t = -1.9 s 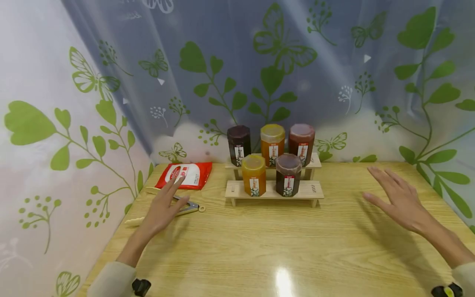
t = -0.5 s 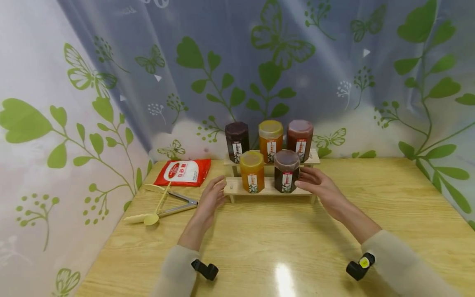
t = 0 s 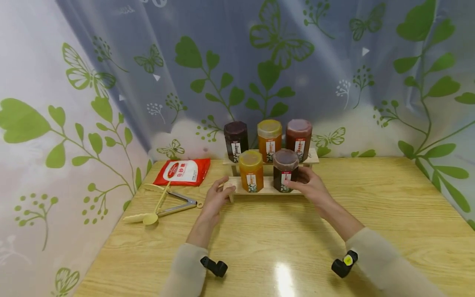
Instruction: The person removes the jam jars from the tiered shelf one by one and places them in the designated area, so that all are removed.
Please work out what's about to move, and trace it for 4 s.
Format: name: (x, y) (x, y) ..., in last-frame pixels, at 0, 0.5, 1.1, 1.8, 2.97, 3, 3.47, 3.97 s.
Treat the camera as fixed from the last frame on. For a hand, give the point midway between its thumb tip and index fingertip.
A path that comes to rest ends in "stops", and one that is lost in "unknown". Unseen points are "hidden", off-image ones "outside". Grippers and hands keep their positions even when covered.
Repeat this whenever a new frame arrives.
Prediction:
dark purple jam jar: (286, 171) (286, 171) (286, 170) (288, 173) (335, 181) (337, 181) (373, 172) (395, 172)
right hand: (287, 173) (281, 173) (281, 172) (283, 172) (324, 178) (326, 178) (360, 170) (384, 168)

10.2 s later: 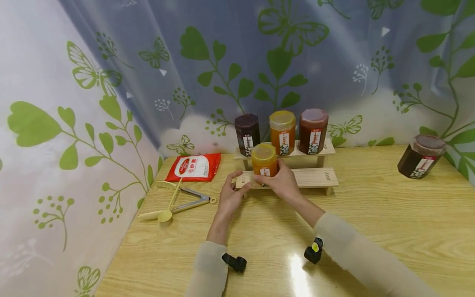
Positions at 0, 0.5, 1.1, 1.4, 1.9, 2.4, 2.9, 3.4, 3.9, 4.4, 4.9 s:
yellow jam jar: (265, 165) (267, 166) (290, 172) (306, 171) (341, 163) (372, 156) (384, 160) (384, 159) (382, 156) stops
right hand: (261, 166) (263, 167) (285, 173) (299, 171) (331, 162) (361, 155) (374, 156) (374, 155) (373, 153) (373, 152) (377, 139)

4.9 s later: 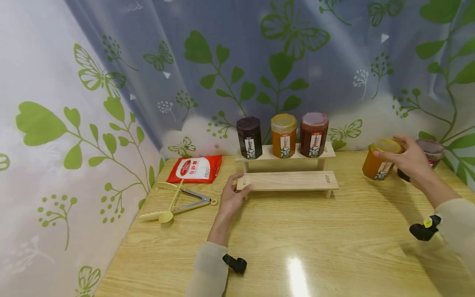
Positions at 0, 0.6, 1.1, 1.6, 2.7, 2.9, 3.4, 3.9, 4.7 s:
red jam jar: (314, 135) (314, 135) (314, 135) (314, 135) (315, 136) (317, 137) (322, 142) (336, 147) (362, 171)
right hand: (376, 143) (361, 126) (334, 131) (312, 138) (308, 136) (309, 138) (313, 143) (326, 149) (352, 169)

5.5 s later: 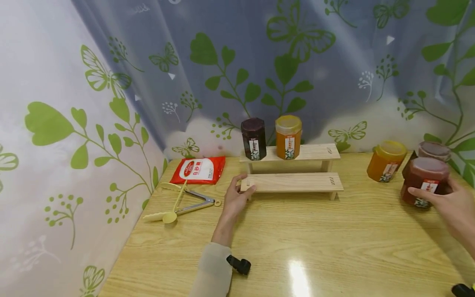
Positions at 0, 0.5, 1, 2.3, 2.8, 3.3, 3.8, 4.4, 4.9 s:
red jam jar: (425, 182) (438, 186) stops
right hand: (407, 174) (423, 179) (426, 180) unknown

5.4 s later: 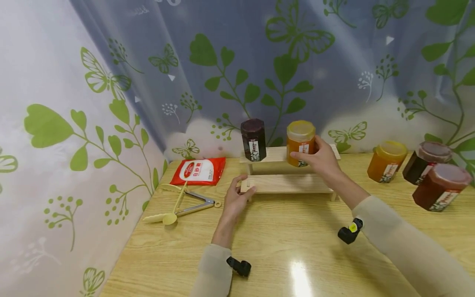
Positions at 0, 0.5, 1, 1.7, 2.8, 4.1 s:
orange jam jar with pale rim: (301, 144) (321, 148) (343, 152) (376, 164) (395, 181) (395, 182)
right hand: (294, 145) (312, 148) (333, 153) (363, 161) (386, 177) (390, 157)

